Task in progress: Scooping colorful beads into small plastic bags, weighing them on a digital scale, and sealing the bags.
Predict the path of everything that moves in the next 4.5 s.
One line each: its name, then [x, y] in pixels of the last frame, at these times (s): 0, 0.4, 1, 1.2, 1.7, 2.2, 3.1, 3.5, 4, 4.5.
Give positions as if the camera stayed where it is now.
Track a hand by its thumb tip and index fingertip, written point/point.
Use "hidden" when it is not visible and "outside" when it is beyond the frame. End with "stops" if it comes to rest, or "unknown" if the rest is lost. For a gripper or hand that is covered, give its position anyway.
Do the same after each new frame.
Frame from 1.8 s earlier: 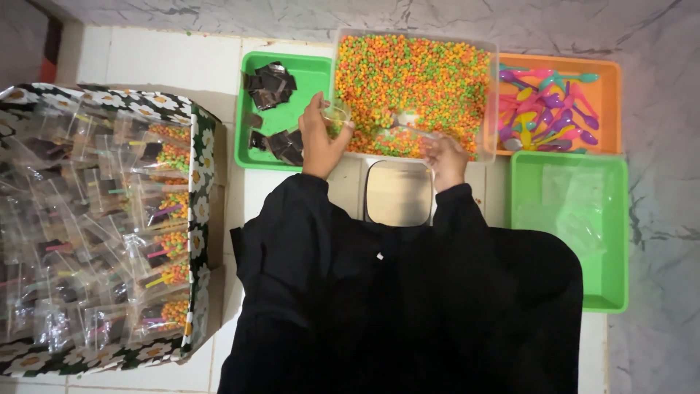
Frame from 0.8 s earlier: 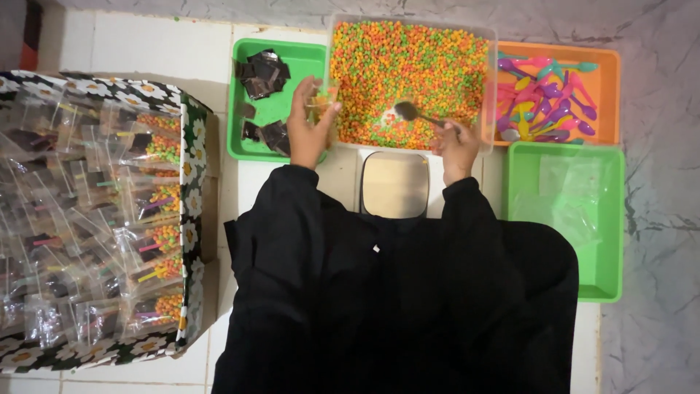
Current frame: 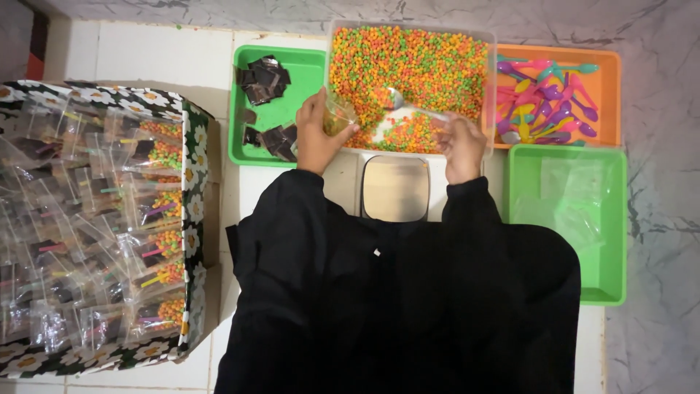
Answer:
metal spoon: [416, 108] [383, 106] [414, 136] [416, 136] [392, 111] [419, 132] [413, 173] stops
clear bag with beads and yellow spoon: [338, 118] [343, 120] [315, 116] [330, 120] [350, 119] [337, 122] [385, 167] [399, 147] [415, 117] [415, 119]
left hand: [359, 130]/[325, 88] [364, 135]/[330, 92] [335, 113]/[302, 79] [351, 124]/[321, 84] [363, 140]/[337, 97] [359, 128]/[322, 107] [385, 186]/[377, 171] [369, 172]/[347, 139] [315, 158]/[299, 142] [314, 157]/[299, 142]
right hand: [452, 123]/[449, 114] [426, 113]/[420, 106] [446, 137]/[441, 134] [449, 141]/[449, 137] [434, 116]/[427, 110] [452, 135]/[455, 132] [386, 204]/[388, 186] [400, 187]/[405, 168] [418, 144]/[426, 133] [420, 139]/[426, 132]

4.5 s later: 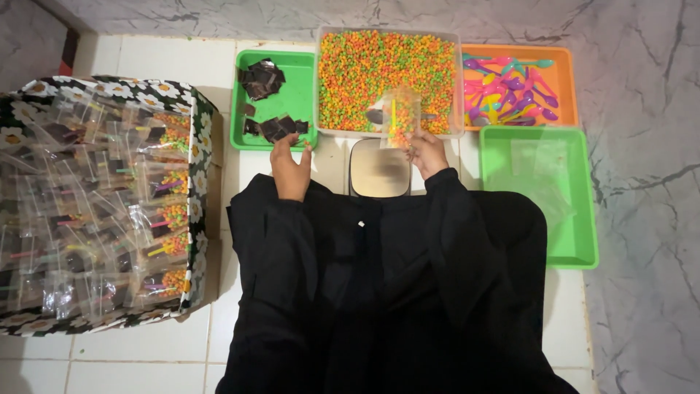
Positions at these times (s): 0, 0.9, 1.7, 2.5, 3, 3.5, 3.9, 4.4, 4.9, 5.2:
clear bag with beads and yellow spoon: [400, 119] [405, 134] [392, 153] [382, 165] [382, 165] [382, 165] [382, 165] [382, 165] [372, 165] [324, 149]
left hand: [311, 149]/[298, 136] [381, 150]/[372, 126] [338, 159]/[327, 139] [369, 216]/[357, 220] [370, 221]/[355, 220] [370, 222]/[356, 220] [366, 208]/[362, 185] [309, 171]/[298, 158] [309, 173]/[301, 161] [270, 161]/[264, 144]
right hand: [405, 134]/[411, 130] [403, 160]/[412, 147] [425, 145]/[427, 146] [412, 172]/[422, 160] [398, 210]/[406, 217] [399, 210]/[406, 215] [404, 189]/[412, 185] [415, 183]/[420, 178] [398, 174]/[396, 170] [354, 156]/[354, 152]

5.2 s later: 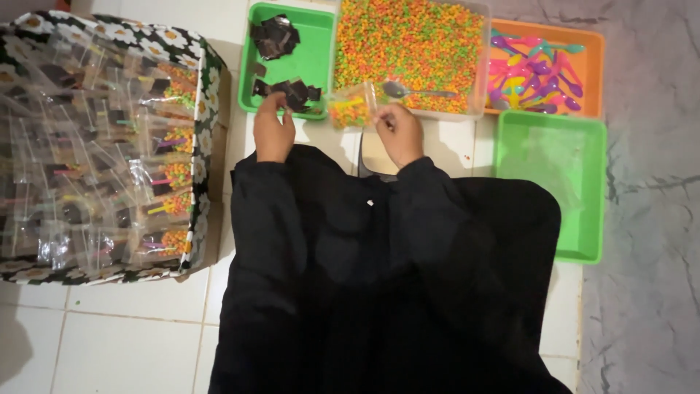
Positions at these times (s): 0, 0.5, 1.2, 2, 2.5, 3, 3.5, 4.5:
clear bag with beads and yellow spoon: [352, 108] [281, 82] [243, 54] [297, 75] [350, 121] [388, 157] [411, 178] [418, 213]
small dark brown sachet: hidden hidden [310, 99] [347, 69] [369, 98] [396, 138] [401, 160] [416, 178]
left hand: [288, 116]/[284, 97] [297, 112]/[268, 75] [284, 84]/[234, 60] [324, 107]/[289, 57] [371, 142]/[340, 83] [396, 164]/[384, 112] [420, 175]/[401, 125] [426, 167]/[421, 161]
right hand: [377, 122]/[378, 118] [312, 91]/[312, 88] [314, 107]/[317, 102] [354, 70]/[359, 57] [375, 103]/[377, 91] [403, 135]/[406, 127] [405, 157]/[412, 148] [435, 161]/[438, 155]

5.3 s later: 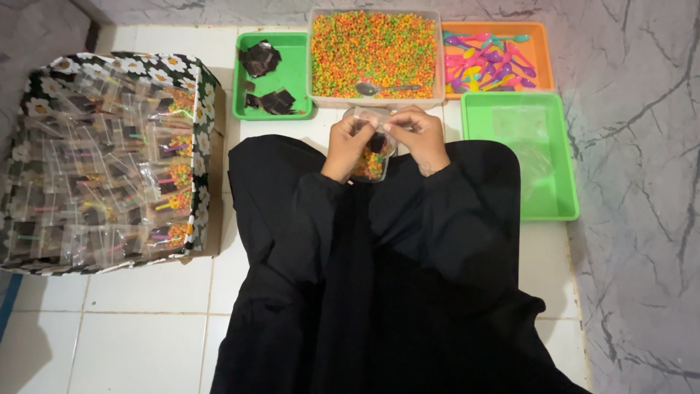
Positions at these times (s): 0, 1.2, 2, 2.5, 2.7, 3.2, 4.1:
clear bag with beads and yellow spoon: [372, 148] [346, 136] [144, 160] [178, 112] [169, 108] [181, 128] [160, 118]
small dark brown sachet: [376, 142] [355, 127] [134, 159] [174, 105] hidden hidden hidden
left hand: [377, 125]/[375, 125] [344, 110]/[345, 106] [123, 177]/[118, 173] [165, 114]/[158, 114] [176, 114]/[148, 105] [229, 130]/[226, 120] [213, 117]/[190, 110]
right hand: [385, 128]/[389, 121] [409, 120]/[408, 114] [421, 150]/[421, 147] [431, 160]/[431, 157] [432, 165]/[434, 162] [432, 168]/[434, 167] [419, 167]/[421, 166]

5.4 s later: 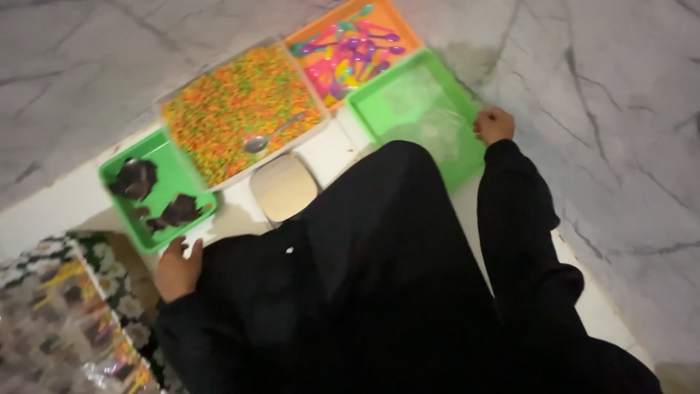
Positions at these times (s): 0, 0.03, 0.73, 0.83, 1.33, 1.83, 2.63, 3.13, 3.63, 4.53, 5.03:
empty clear plastic bag: [434, 134] [434, 134] [434, 134] [436, 134] [437, 107] [294, 140] [263, 188] [267, 186] [277, 191] [276, 182] [276, 169]
left hand: [199, 241]/[185, 240] [199, 242]/[184, 241] [200, 241]/[184, 240] [201, 242]/[185, 241] [201, 242]/[186, 240] [251, 210]/[243, 195] [279, 200]/[274, 200] [282, 198]/[281, 196] [304, 211]/[266, 171] [293, 207]/[257, 167] [297, 187]/[262, 148]
right hand: [479, 115]/[477, 114] [483, 120]/[481, 120] [428, 151]/[454, 146] [432, 151]/[449, 152] [458, 100]/[463, 103] [331, 127]/[337, 124] [272, 192]/[275, 168] [295, 183]/[285, 166] [301, 184]/[287, 173] [285, 184]/[286, 180] [289, 170]/[289, 165]

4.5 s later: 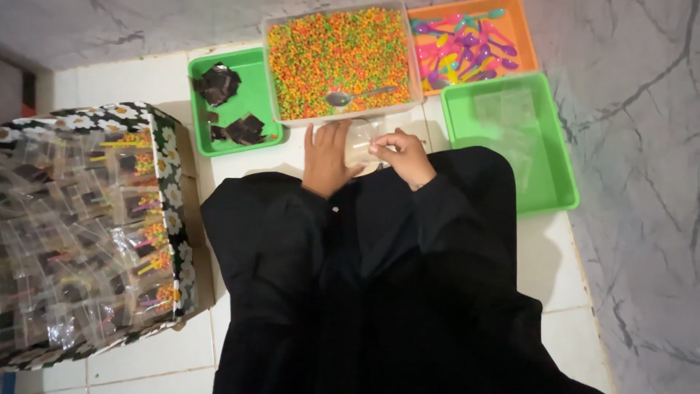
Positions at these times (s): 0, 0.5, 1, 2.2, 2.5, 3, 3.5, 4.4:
empty clear plastic bag: [361, 142] [366, 131] [309, 89] [313, 88] [318, 89] [323, 97] [332, 126] [330, 139]
purple plastic spoon: hidden hidden hidden hidden hidden [432, 52] [378, 107] [332, 144]
left hand: [362, 172]/[350, 121] [377, 155]/[364, 105] [339, 115]/[295, 70] [335, 111]/[300, 72] [339, 112]/[304, 71] [339, 117]/[311, 84] [342, 142]/[322, 103] [347, 152]/[323, 108]
right hand: [370, 147]/[371, 144] [376, 136]/[378, 132] [452, 82]/[454, 78] [431, 85]/[429, 75] [429, 80]/[430, 81] [427, 59]/[432, 53] [378, 108]/[376, 103] [341, 135]/[339, 133]

